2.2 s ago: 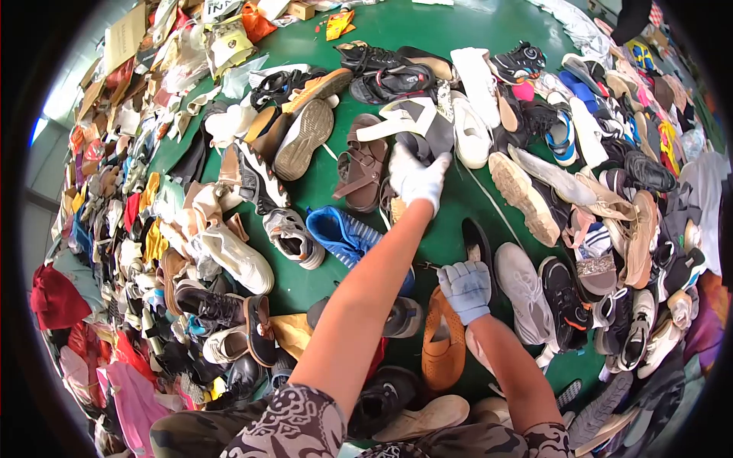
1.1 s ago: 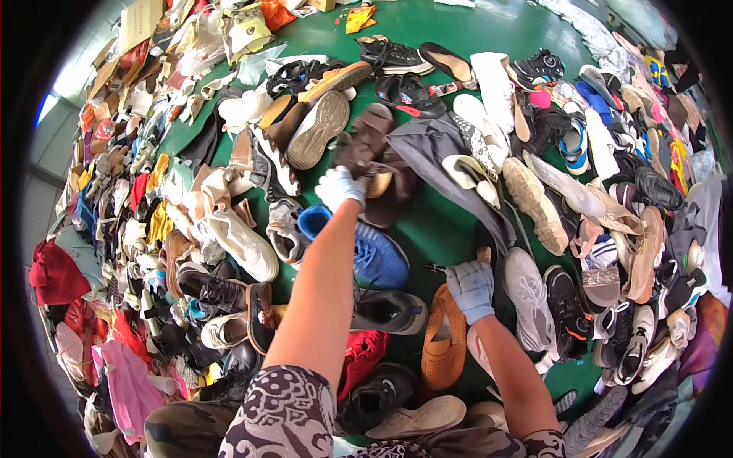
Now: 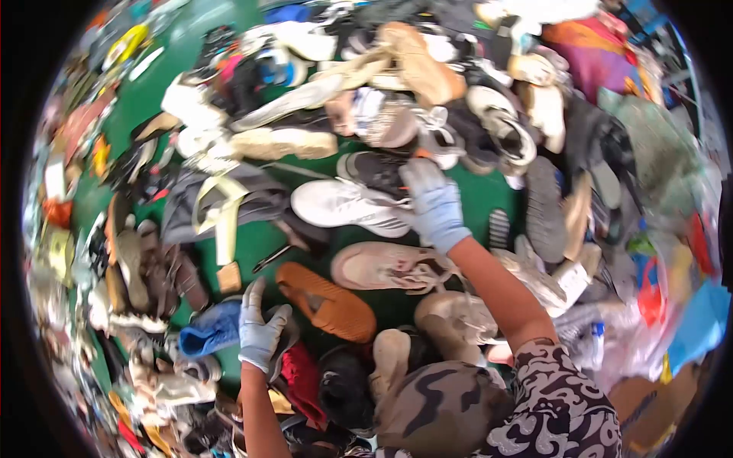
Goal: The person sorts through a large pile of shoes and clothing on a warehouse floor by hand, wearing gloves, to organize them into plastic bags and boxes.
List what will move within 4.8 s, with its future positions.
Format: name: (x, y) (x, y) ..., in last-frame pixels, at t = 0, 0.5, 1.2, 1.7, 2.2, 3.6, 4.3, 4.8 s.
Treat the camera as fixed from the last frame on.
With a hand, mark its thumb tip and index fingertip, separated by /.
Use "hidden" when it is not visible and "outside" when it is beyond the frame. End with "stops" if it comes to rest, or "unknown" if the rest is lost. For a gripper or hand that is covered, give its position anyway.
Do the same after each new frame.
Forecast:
gray and white worn sneaker: hidden (546, 282) (501, 237) (499, 225) (499, 225) (499, 225) hidden hidden
cream chunky sneaker: (456, 314) (456, 314) (456, 314) (473, 310) (460, 212) (465, 208) (465, 208) hidden
black sneaker with white sole: (395, 361) (395, 361) (395, 361) (402, 365) (351, 333) (317, 276) (284, 267) (284, 267)
tan insole: (452, 343) (452, 343) (452, 343) (452, 343) (452, 343) (451, 279) (465, 248) hidden
maroon slip-on shoe: hidden hidden hidden hidden (415, 352) (415, 352) (327, 317) (321, 329)
black hiking sneaker: (346, 387) (346, 387) (346, 387) (346, 387) (346, 387) (346, 387) (401, 366) (376, 388)
left hand: (284, 309)/(263, 278) (276, 298)/(272, 274) (247, 288)/(236, 264) (405, 353)/(396, 313) (327, 328)/(336, 275) (267, 268)/(266, 250) (379, 402)/(391, 370) (294, 431)/(288, 428)
right hand: (391, 211)/(395, 175) (438, 254)/(441, 211) (525, 251)/(524, 227) (504, 327)/(507, 305) (514, 266)/(515, 249) (402, 316)/(388, 295) (379, 290)/(373, 271) (372, 313)/(347, 298)

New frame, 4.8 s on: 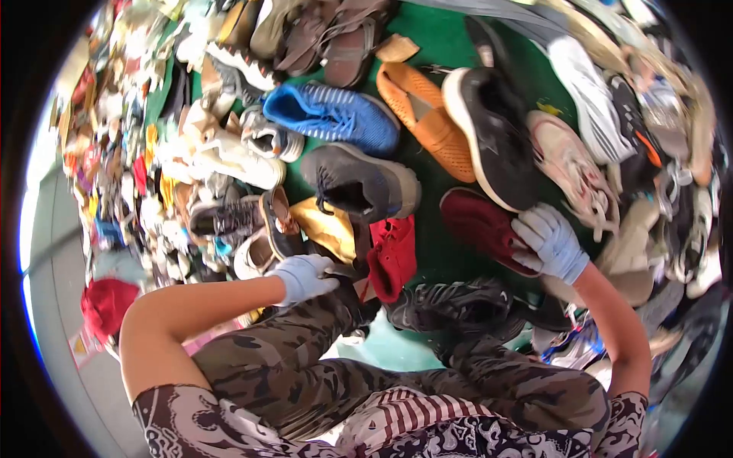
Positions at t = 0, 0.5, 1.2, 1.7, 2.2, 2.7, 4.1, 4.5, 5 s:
maroon slip-on shoe: (487, 231) (483, 224) (501, 213) stops
black hiking sneaker: (452, 307) (452, 307) (452, 307) (452, 307) (452, 307) (439, 299) (420, 323) (444, 292) (444, 292)
clear plastic bag: hidden (268, 373) (286, 418) (372, 439) outside outside hidden hidden hidden
pink jelly sandal: hidden hidden hidden (348, 361) (340, 358) (348, 311) (348, 311) (348, 311) hidden
left hand: (335, 289)/(327, 278) (354, 316)/(355, 298) (337, 360)/(300, 356) (435, 440)/(435, 437) (336, 381)/(323, 384) (338, 405)/(328, 403) (332, 380)/(336, 379) (328, 393)/(329, 397) (287, 364)/(284, 370)
right hand: (523, 254)/(523, 223) (528, 246)/(527, 219) (538, 239)/(530, 221) (507, 278)/(492, 259) (470, 278)/(438, 266) (473, 315)/(443, 290) (446, 345)/(428, 331) (481, 329)/(489, 315) (430, 273)/(421, 243)

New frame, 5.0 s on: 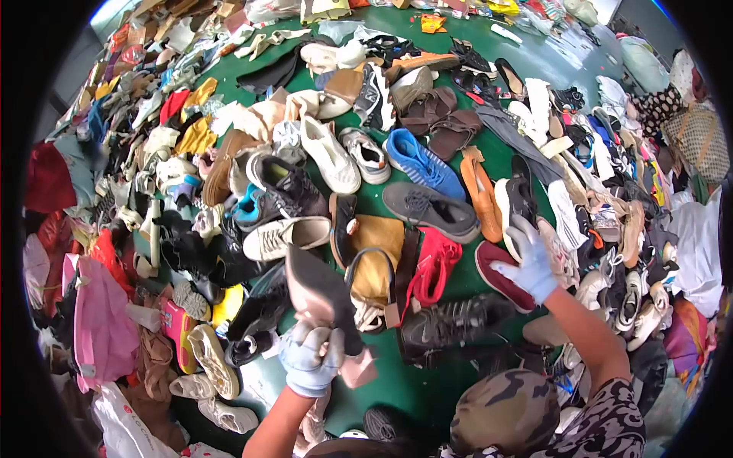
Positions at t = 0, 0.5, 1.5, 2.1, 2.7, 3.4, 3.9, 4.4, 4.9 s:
black hiking sneaker: (456, 325) (456, 325) (456, 325) (451, 289) (465, 289) stops
black and pink heeled shoe: (323, 303) hidden hidden hidden hidden hidden (373, 203) stops
white and gray running shoe: hidden hidden (548, 394) (552, 392) (542, 387) (505, 328) (480, 317) (481, 315) (482, 321)
blue lanyard with badge: hidden hidden (554, 394) (567, 388) (555, 384) (543, 376) (514, 393) (534, 382) (524, 386)
left hand: (333, 332)/(331, 337) (382, 248)/(363, 233) (428, 246)/(420, 228) (471, 276)/(473, 245) (546, 398)/(557, 367) (498, 359)/(517, 322) (468, 353)/(493, 309) (489, 329)/(484, 302) (492, 318)/(484, 306)
right hand: (494, 267)/(507, 233) (468, 233)/(483, 201) (518, 423)/(542, 410) (554, 418)/(558, 411) (536, 399)/(547, 394) (540, 403)/(572, 398) (534, 421)/(549, 420) (510, 381)/(528, 361) (531, 417)/(528, 410)

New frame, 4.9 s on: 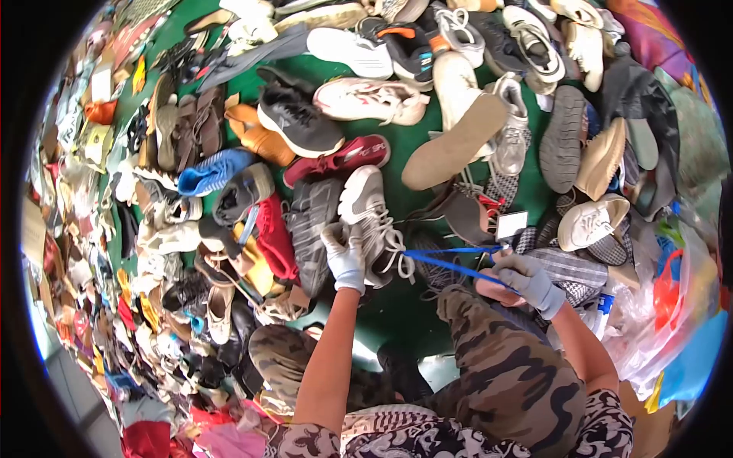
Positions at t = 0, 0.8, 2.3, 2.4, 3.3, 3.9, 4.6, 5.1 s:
white and gray running shoe: (370, 223) (380, 221) (245, 402) (245, 402) (372, 207) (372, 216) stops
beige lace-up ankle boot: (601, 158) (601, 158) (601, 158) (601, 158) (595, 148) (435, 172) (299, 180) (240, 188)
left hand: (357, 228)/(340, 225) (372, 230)/(363, 218) unknown

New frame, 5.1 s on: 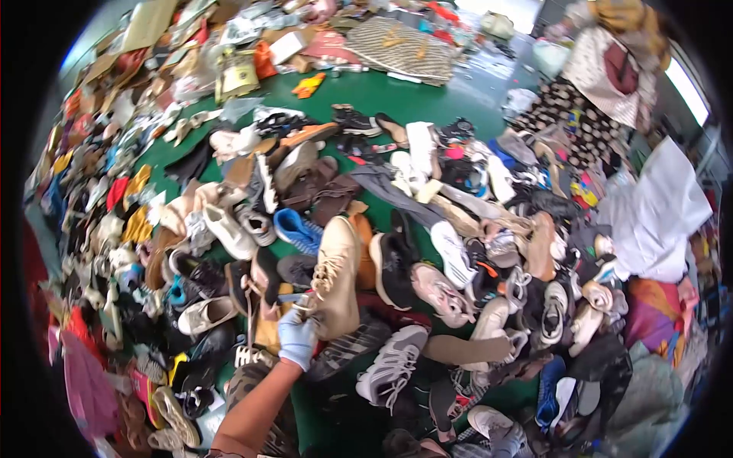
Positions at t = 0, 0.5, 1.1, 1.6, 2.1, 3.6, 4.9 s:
beige lace-up ankle boot: (334, 277) (347, 205) (336, 212) (336, 212) (336, 212) (336, 200) hidden
beige lace-up ankle boot: (495, 426) (489, 431) (496, 364) (490, 217) hidden (354, 225) hidden
left hand: (317, 316)/(317, 297) (373, 261)/(367, 238) (380, 318)/(373, 304) (356, 306)/(354, 304) (356, 307)/(351, 306) (345, 223)/(334, 229) unknown
right hand: (492, 431)/(516, 421) (499, 443)/(505, 439) (530, 369)/(534, 368) (520, 239)/(526, 234) (494, 180)/(501, 174) (394, 268)/(403, 253) unknown

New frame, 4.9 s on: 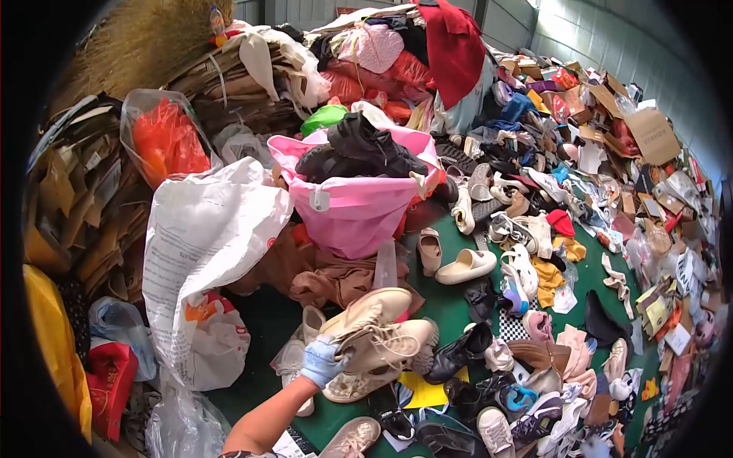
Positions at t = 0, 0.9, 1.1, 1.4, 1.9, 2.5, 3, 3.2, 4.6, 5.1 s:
beige lace-up ankle boot: hidden (338, 323) (336, 323) (308, 337) (336, 95) (377, 179) (392, 160) (407, 170) hidden hidden
beige lace-up ankle boot: hidden (375, 351) (373, 349) (348, 362) (369, 140) (391, 213) (400, 188) (409, 206) hidden hidden
pink tote bag: (355, 206) (351, 210) (359, 209) (358, 221) (365, 235) (374, 235) (395, 221) (390, 228) hidden hidden

